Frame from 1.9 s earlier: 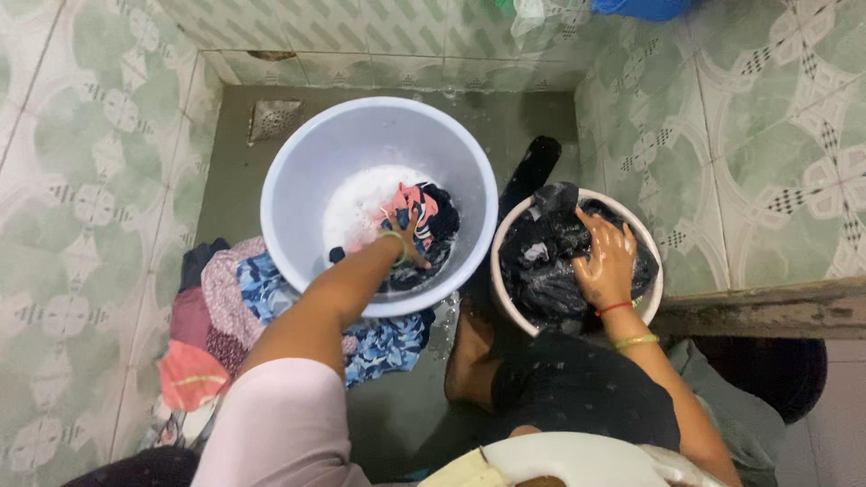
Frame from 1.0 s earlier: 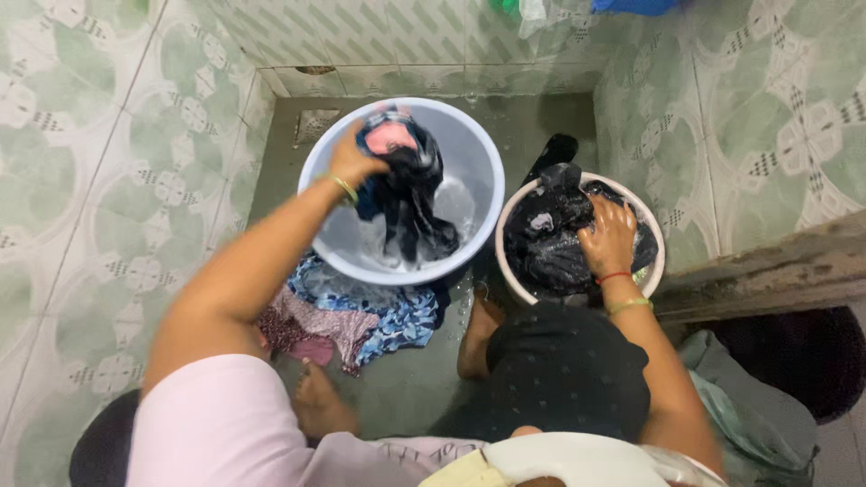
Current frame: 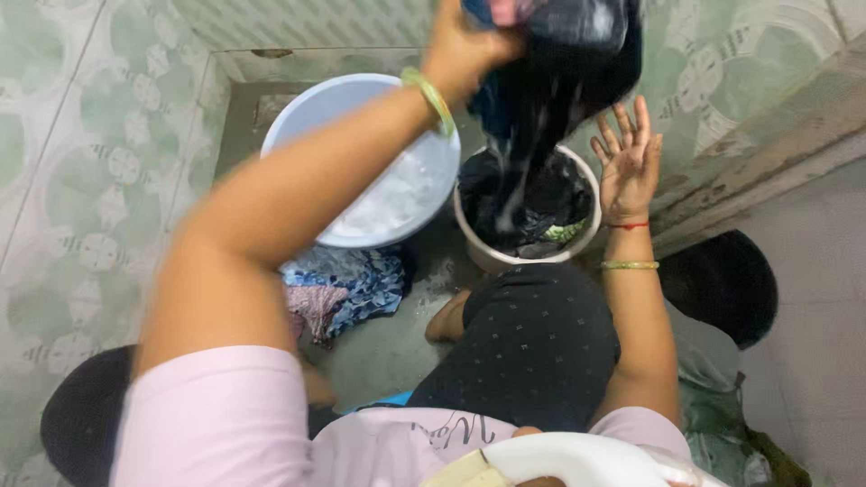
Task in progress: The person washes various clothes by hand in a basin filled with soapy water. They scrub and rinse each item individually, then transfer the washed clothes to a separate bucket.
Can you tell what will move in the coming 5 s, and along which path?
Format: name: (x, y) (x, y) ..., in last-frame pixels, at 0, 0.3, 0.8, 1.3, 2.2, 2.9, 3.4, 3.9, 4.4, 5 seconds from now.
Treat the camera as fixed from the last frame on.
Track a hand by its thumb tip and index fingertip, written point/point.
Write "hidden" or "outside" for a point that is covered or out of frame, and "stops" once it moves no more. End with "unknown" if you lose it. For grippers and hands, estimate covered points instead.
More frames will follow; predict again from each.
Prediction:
coral pink and navy garment: (555, 74) (533, 182) (532, 177) (535, 191) (533, 171) stops
blue camouflage-print garment: (349, 281) (349, 281) (349, 281) (349, 281) (349, 281) (335, 269) (306, 270) (284, 134) (385, 65) (372, 197)
left hand: (518, 72)/(500, 5) (512, 210)/(547, 169) (530, 230)/(542, 171) (517, 201)/(486, 162) (450, 210)/(453, 204) (399, 298)/(374, 275) (293, 240)/(302, 242) (311, 246)/(208, 208) (331, 206)/(331, 195) (324, 267)/(307, 270)
right hand: (653, 142)/(635, 106) (585, 172)/(598, 148) (558, 184)/(572, 158) (583, 173)/(602, 153) (576, 161)/(587, 162) (485, 198)/(490, 180) (356, 227)/(340, 192) (302, 108)/(286, 92) (412, 27)/(395, 1) (412, 216)/(407, 191)

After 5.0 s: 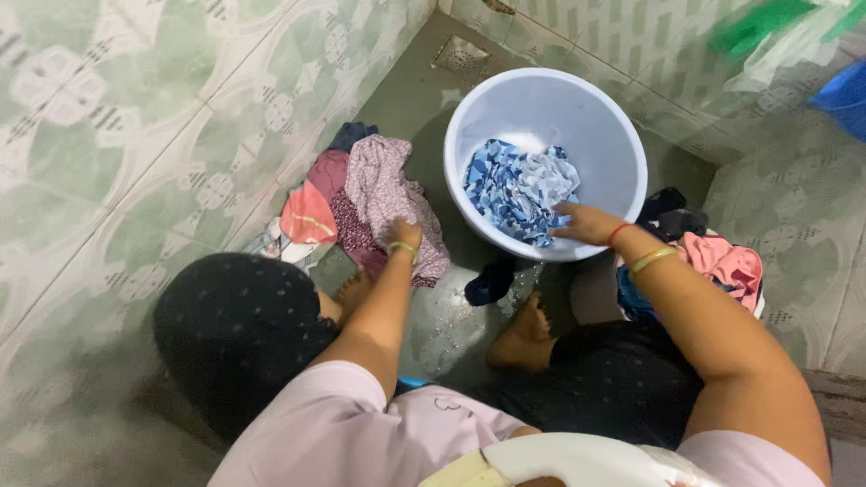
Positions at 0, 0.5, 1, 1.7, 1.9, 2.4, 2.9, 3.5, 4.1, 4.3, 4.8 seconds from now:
blue camouflage-print garment: (521, 192) (517, 187) (524, 184) (504, 185) (491, 188) (501, 188) (495, 188) (491, 182) (790, 170) (785, 256) (686, 293)
pink and maroon speckled garment: (386, 203) (386, 203) (386, 203) (386, 203) (386, 203) (386, 203) (386, 203) (386, 203) (386, 203) (394, 187) (385, 178)
left hand: (421, 219)/(403, 211) (427, 258)/(391, 212) (430, 259)/(390, 215) (433, 258)/(392, 214) (431, 259)/(391, 214) (431, 257)/(392, 213) (432, 259)/(393, 213) (429, 259)/(393, 214) (428, 246)/(394, 198) (425, 235)/(404, 194) (389, 181)/(383, 181)
right hand: (550, 234)/(553, 206) (481, 203)/(507, 174) (480, 196)/(505, 186) (486, 189)/(509, 169) (468, 196)/(474, 175) (493, 210)/(493, 173) (526, 193)/(511, 159) (512, 174)/(512, 159) (846, 176)/outside (810, 269)/(841, 252) (701, 315)/(723, 267)

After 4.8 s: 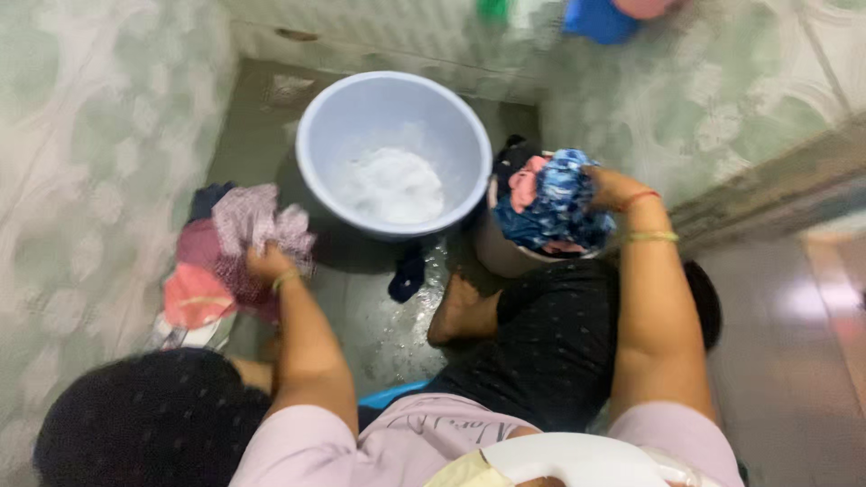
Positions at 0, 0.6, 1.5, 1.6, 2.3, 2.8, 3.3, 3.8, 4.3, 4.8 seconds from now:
light blue plastic basin: (394, 154) (394, 154) (394, 154) (394, 154) (394, 157) (384, 213) (375, 251) stops
pink and maroon speckled garment: (260, 237) (364, 121) (344, 150) (344, 150) (344, 150) (344, 150) (312, 256) (386, 218) (292, 223) (283, 247)
mauve garment with white label: (199, 246) (199, 246) (231, 247) (230, 227) (397, 177) (397, 177) (384, 278) (379, 279) (383, 270) (381, 266)
left hand: (271, 237)/(267, 240) (292, 61)/(284, 51) (250, 225)/(237, 226) (237, 202)/(226, 202) (405, 220)/(384, 221) (421, 285)/(397, 277) (370, 255)/(366, 256) (350, 231)/(348, 231) stops
right hand: (586, 211)/(582, 165) (524, 203)/(519, 169) (521, 191)/(517, 163) (520, 191)/(514, 163) (525, 186)/(519, 163) (496, 200)/(500, 179) (392, 257)/(386, 230) (365, 301)/(370, 254) (384, 218)/(388, 211) (381, 227)/(388, 229)

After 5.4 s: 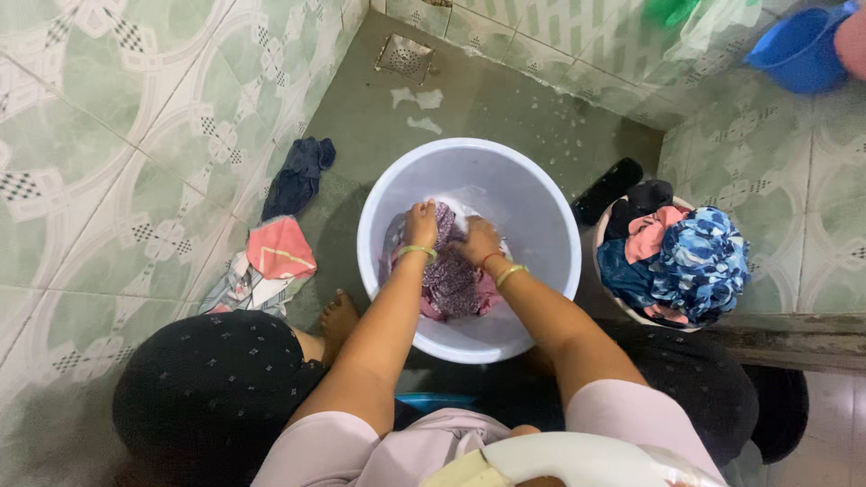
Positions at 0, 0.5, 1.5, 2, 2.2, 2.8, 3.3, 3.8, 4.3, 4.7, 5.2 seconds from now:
pink and maroon speckled garment: (449, 271) (457, 258) (476, 264) (459, 274) (448, 237) (457, 283) (442, 246) (460, 218) (534, 127) outside (795, 228)
mauve garment with white label: (474, 295) (439, 300) (497, 270) (467, 240) (467, 252) (462, 254) (456, 261) (452, 254) (522, 194) (772, 252) (754, 285)
left hand: (432, 199)/(427, 206) (434, 198)/(432, 203) (432, 204)/(427, 206) (430, 200)/(426, 203) (430, 202)/(427, 205) (432, 201)/(429, 205) (430, 203)/(426, 211) (424, 201)/(425, 212) (453, 155)/(485, 149) (647, 156)/(683, 155) (733, 281)/(726, 223)
right hand: (448, 247)/(466, 221) (457, 231)/(470, 213) (397, 273)/(408, 256) (485, 239)/(491, 224) (453, 246)/(483, 218) (460, 236)/(454, 234) (447, 226)/(484, 208) (465, 220)/(472, 208) (548, 165)/(553, 137) (848, 197)/(847, 164) (754, 253)/(743, 247)

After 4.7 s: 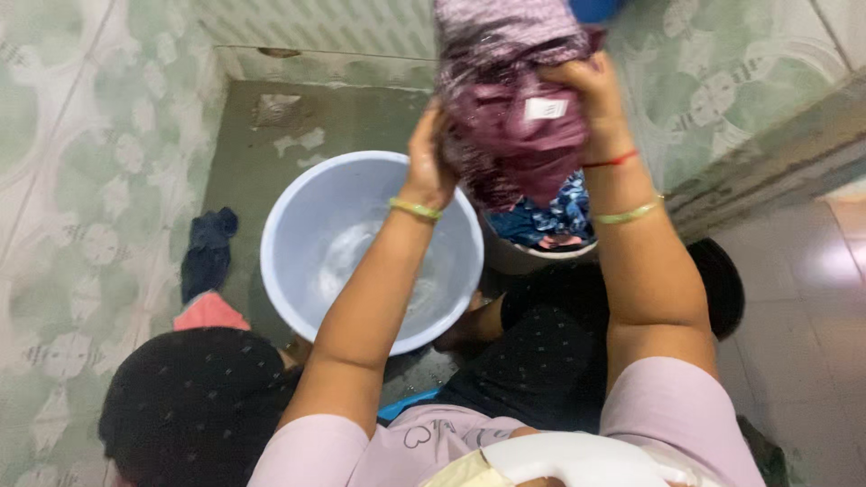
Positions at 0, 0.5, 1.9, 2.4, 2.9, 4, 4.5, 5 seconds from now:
light blue plastic basin: (371, 253) (371, 253) (371, 253) (371, 253) (371, 253) (393, 229) (358, 236) (356, 231)
pink and maroon speckled garment: (501, 38) (577, 118) (535, 159) stops
mauve garment with white label: (521, 135) (588, 174) (589, 158) stops
small dusty pink cloth with white stripes: hidden hidden hidden hidden hidden (479, 154) (382, 251) (397, 256)
left hand: (432, 107)/(464, 94) (582, 176)/(558, 133) unknown
right hand: (551, 70)/(538, 47) (595, 147)/(590, 146) unknown

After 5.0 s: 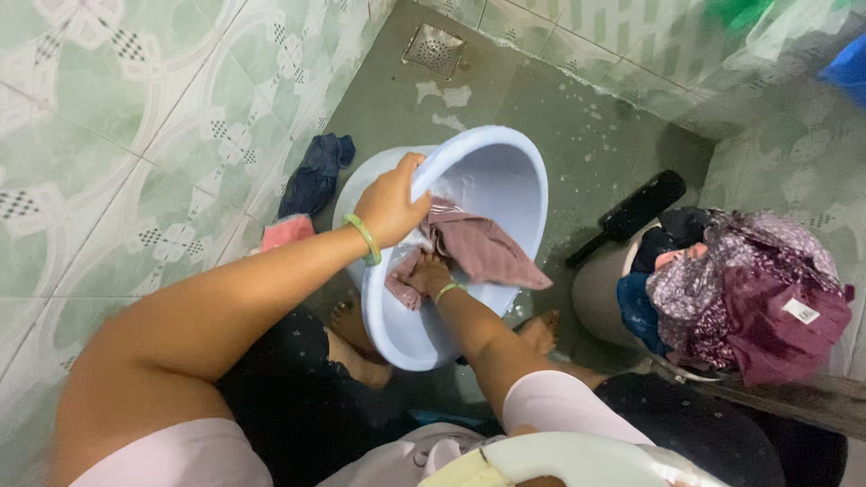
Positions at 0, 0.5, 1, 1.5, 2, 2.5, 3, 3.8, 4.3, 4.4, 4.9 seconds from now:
light blue plastic basin: (449, 246) (448, 236) (448, 236) (450, 236) (449, 245) (452, 238) (450, 242) (455, 245) (477, 250) (480, 252) (476, 257)
small dusty pink cloth with white stripes: (463, 252) (429, 257) (439, 243) (440, 240) (412, 274) (437, 244) (436, 242) (435, 248) (502, 228) (579, 219) (838, 324)
left hand: (425, 196)/(421, 160) (424, 177)/(421, 144) (421, 174)/(416, 139) (422, 176)/(418, 141) (428, 181)/(425, 145) (424, 176)/(416, 139) (427, 183)/(424, 147) (434, 180)/(429, 144) (454, 174)/(450, 143) (452, 173)/(448, 140) (436, 189)/(431, 151)
right hand: (394, 275)/(418, 245) (425, 237)/(419, 235) (402, 274)/(413, 257) (444, 240)/(434, 210) (404, 276)/(395, 261) (413, 273)/(423, 237) (449, 238)/(442, 207) (413, 278)/(425, 228) (497, 234)/(504, 211) (582, 237)/(595, 204) (803, 355)/(856, 308)

